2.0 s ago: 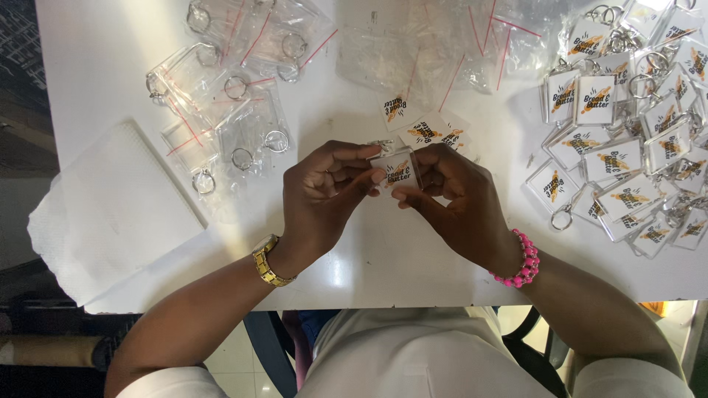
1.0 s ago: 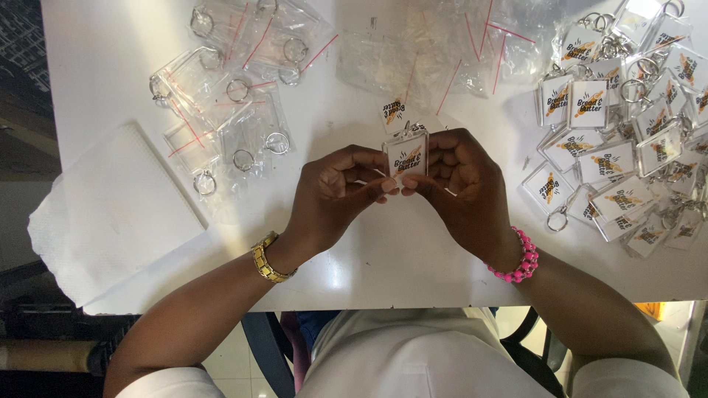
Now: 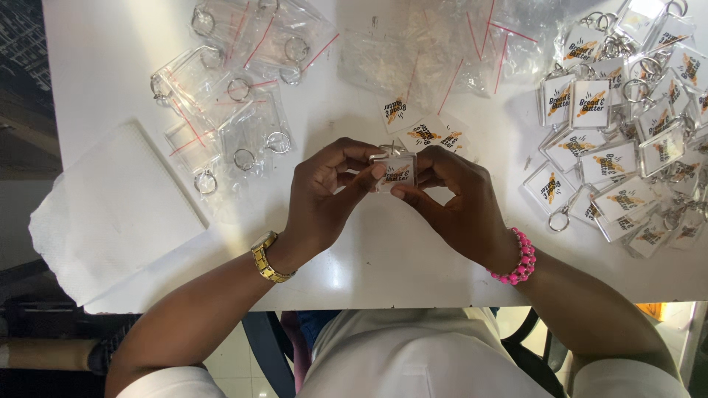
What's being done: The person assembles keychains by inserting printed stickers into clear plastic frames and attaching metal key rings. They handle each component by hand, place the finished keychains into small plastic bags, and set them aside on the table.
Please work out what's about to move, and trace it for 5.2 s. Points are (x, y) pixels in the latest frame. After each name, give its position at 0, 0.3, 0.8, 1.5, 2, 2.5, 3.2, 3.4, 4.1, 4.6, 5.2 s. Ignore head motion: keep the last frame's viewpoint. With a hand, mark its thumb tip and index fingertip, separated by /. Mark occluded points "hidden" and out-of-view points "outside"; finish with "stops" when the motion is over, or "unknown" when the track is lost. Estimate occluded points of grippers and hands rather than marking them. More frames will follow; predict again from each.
clear keychain with printed logo: (394, 172) (395, 173) (395, 176) (390, 185) (380, 185) (387, 202) (393, 186) (387, 177) (394, 167) (396, 169) (399, 159)
left hand: (380, 166)/(384, 156) (382, 168)/(385, 157) (383, 172)/(387, 159) (389, 191)/(387, 184) (399, 192)/(387, 181) (393, 207)/(380, 202) (390, 193)/(379, 189) (382, 184)/(371, 181) (381, 164)/(382, 157) (385, 172)/(384, 171) (398, 178)/(393, 160)
right hand: (399, 184)/(407, 175) (407, 175)/(405, 178) (402, 177)/(404, 181) (399, 193)/(409, 200) (395, 198)/(399, 196) (392, 201)/(401, 201) (400, 186)/(410, 185) (392, 188)/(400, 183) (399, 182)/(389, 173) (403, 170)/(406, 164) (402, 161)/(408, 156)

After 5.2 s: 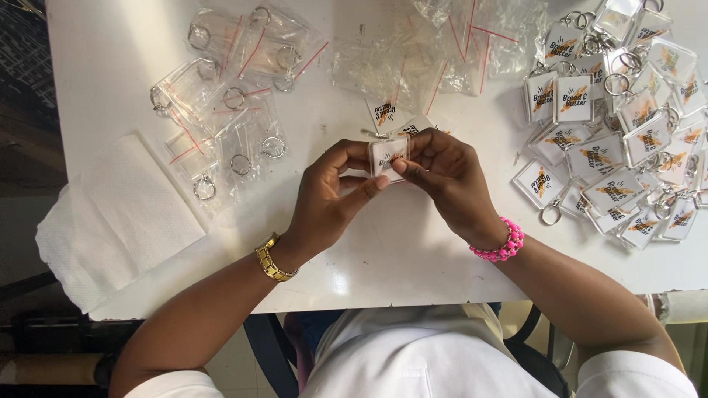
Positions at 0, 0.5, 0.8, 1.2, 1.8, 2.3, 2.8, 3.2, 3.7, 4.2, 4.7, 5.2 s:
clear keychain with printed logo: (389, 159) (382, 182) (374, 187) (416, 251) (494, 260) (669, 228) (682, 221) stops
left hand: (387, 176)/(383, 160) (381, 186)/(389, 174) (374, 191)/(375, 181) (431, 260)/(421, 247) (523, 266)/(518, 250) (566, 253)/(561, 240) (552, 235)/(548, 227) (544, 231)/(542, 225) (560, 233)/(556, 226) (548, 250)/(550, 245) (437, 257)/(444, 248) (378, 213)/(369, 179)
right hand: (391, 161)/(397, 156) (410, 162)/(404, 161) (437, 198)/(434, 191) (467, 298)/(468, 261) (540, 286)/(543, 249) (684, 253)/outside (707, 166)/outside outside outside outside (521, 165)/(528, 172) (392, 172)/(396, 171)

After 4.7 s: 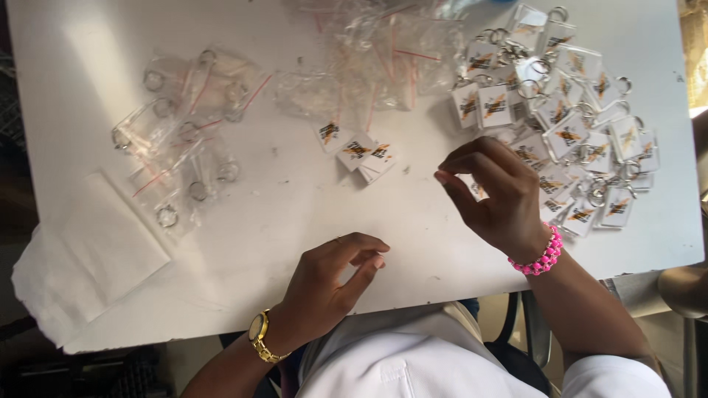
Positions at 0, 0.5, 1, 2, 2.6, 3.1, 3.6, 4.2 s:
small clear zip bag: (197, 172) (197, 172) (195, 168) (309, 225) (322, 214) (322, 222) (330, 214) (316, 206)
clear keychain frame with metal ring: (197, 170) (197, 170) (234, 188) (314, 228) (327, 218) (326, 222) (334, 216) (322, 207)
left hand: (378, 261)/(384, 252) (326, 226)/(318, 195) (217, 179)/(197, 146) (302, 213)/(311, 197) (315, 208)/(315, 187) (315, 218)/(318, 216) (315, 215)/(320, 213) (322, 222)/(324, 176)
right hand: (439, 169)/(447, 175) (328, 186)/(334, 186) (313, 205)/(320, 205) (319, 208)/(318, 206) (324, 210)/(334, 212) (325, 223)/(337, 220) (336, 200)/(329, 211) (334, 200)/(327, 197)

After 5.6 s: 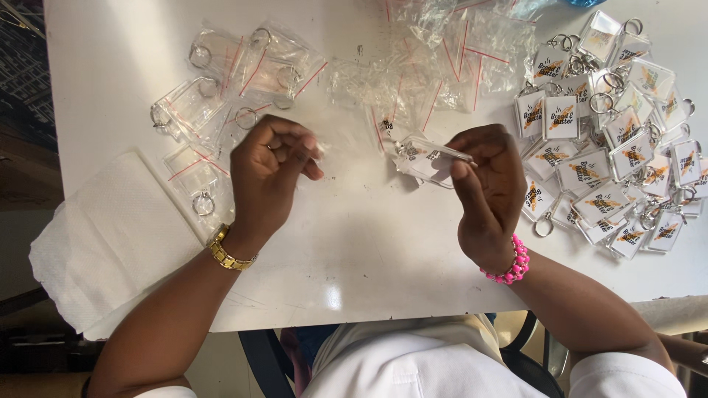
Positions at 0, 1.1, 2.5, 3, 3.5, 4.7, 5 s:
small clear zip bag: (341, 142) (382, 65) (359, 60) stops
clear keychain frame with metal ring: (434, 155) (368, 264) (370, 264) (400, 186) (383, 170) (396, 189) (396, 190)
printed logo sticker: (385, 130) (385, 130) (360, 134) (387, 274) stops
left hand: (311, 139)/(306, 137) (366, 92)/(380, 63) (365, 159)/(359, 127) (393, 327)/(389, 264) (382, 177)/(395, 146) (398, 197)/(409, 163) (398, 200)/(410, 167)
right hand: (458, 162)/(456, 156) (362, 267)/(377, 258) (364, 268)/(365, 258) (416, 196)/(424, 187) (398, 195)/(406, 199) (402, 185)/(387, 164) (403, 187)/(397, 161)

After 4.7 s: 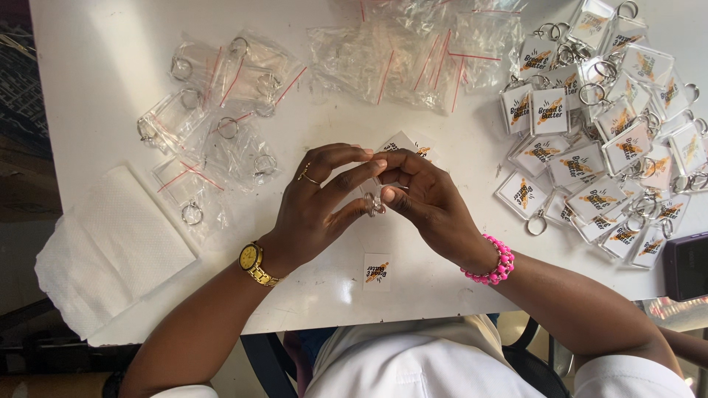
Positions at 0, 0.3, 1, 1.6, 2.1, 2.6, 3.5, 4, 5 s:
clear keychain frame with metal ring: (375, 190) (375, 192) (374, 195) (324, 142) (318, 136) (327, 141) (330, 142) stops
printed logo sticker: (376, 272) (376, 272) (376, 272) (376, 272) (377, 272) (379, 270) (370, 249) (365, 221) (431, 133)
left hand: (378, 199)/(384, 164) (377, 202)/(385, 168) (374, 212)/(380, 168) (285, 131)/(339, 123) (291, 127)/(329, 118) (302, 138)/(330, 111) (306, 140)/(330, 110) (306, 140)/(331, 111) (309, 142)/(334, 114)
right hand: (381, 186)/(368, 165) (382, 188)/(378, 162) (377, 217)/(390, 173) (392, 206)/(400, 177) (387, 277)/(365, 262) (389, 266)/(392, 260) (382, 239)/(380, 240) (367, 213)/(368, 211) (423, 134)/(430, 129)

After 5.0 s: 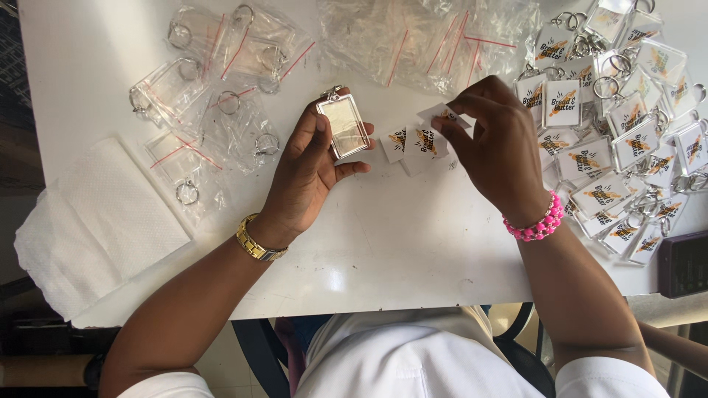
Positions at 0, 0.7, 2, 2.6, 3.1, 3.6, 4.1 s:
clear keychain frame with metal ring: (344, 126) (367, 142) (396, 163) (391, 164) (382, 155) (387, 158) (401, 176)
clear plastic cover plate: hidden (442, 161) (440, 157) hidden hidden (438, 156) (401, 167)
printed logo sticker: (445, 118) (384, 152) (395, 162) (390, 163) (381, 154) (386, 158) (400, 177)
left hand: (321, 120)/(346, 93) (352, 146)/(380, 131) (373, 165)/(377, 164) (383, 176)/(377, 167) (380, 170)/(376, 155) (385, 173)/(381, 155) (400, 203)/(390, 171)
right hand: (436, 119)/(444, 114) (395, 155)/(411, 163) (380, 170)/(403, 172) (398, 157)/(409, 172) (446, 139)/(432, 116) (428, 143)/(449, 124) (389, 169)/(420, 155)

